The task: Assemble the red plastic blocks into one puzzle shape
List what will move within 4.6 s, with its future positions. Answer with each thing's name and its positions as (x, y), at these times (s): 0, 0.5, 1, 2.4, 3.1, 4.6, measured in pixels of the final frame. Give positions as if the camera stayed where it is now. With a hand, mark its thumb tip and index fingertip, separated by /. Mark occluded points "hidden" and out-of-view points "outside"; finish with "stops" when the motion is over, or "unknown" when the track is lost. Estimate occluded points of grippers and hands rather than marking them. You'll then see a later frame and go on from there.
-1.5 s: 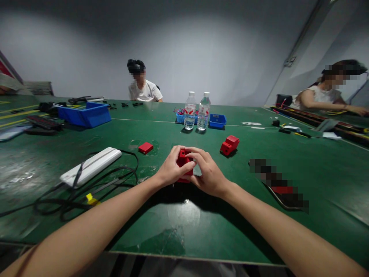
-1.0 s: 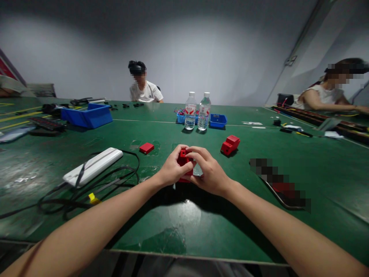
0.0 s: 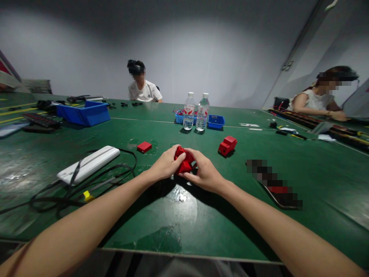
flat red rectangular block: (144, 147) (144, 147) hidden (191, 156) (194, 158) (194, 159)
left hand: (185, 153)/(185, 150) (167, 147)/(162, 146) (159, 150)/(152, 145) (193, 176)/(185, 155) (192, 177)/(188, 152) (192, 177)/(188, 152)
right hand: (182, 174)/(182, 150) (183, 173)/(181, 151) (183, 173)/(181, 151) (193, 153)/(194, 161) stops

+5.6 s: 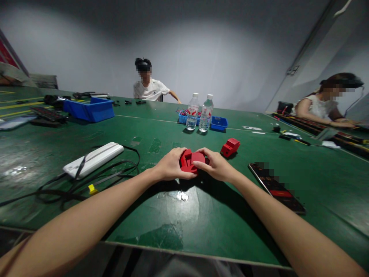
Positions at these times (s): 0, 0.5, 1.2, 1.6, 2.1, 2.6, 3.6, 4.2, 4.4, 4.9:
left hand: (195, 177)/(191, 153) (196, 178)/(191, 154) (197, 179)/(190, 163) (197, 179)/(190, 163) (197, 179)/(191, 163) (197, 179)/(190, 163) (197, 179)/(191, 163) (197, 178)/(190, 163) (197, 178)/(190, 162) (197, 177)/(191, 158)

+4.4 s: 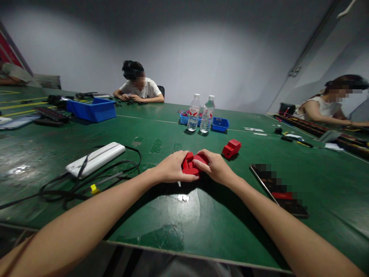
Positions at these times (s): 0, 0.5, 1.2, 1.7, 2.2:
left hand: (198, 179)/(192, 163) (199, 178)/(192, 159) (199, 180)/(195, 156) (198, 175)/(197, 154) (196, 173)/(197, 154)
right hand: (194, 161)/(196, 160) (196, 158)/(194, 156) (192, 163)/(190, 145) (196, 158)/(199, 140) (194, 163)/(199, 139)

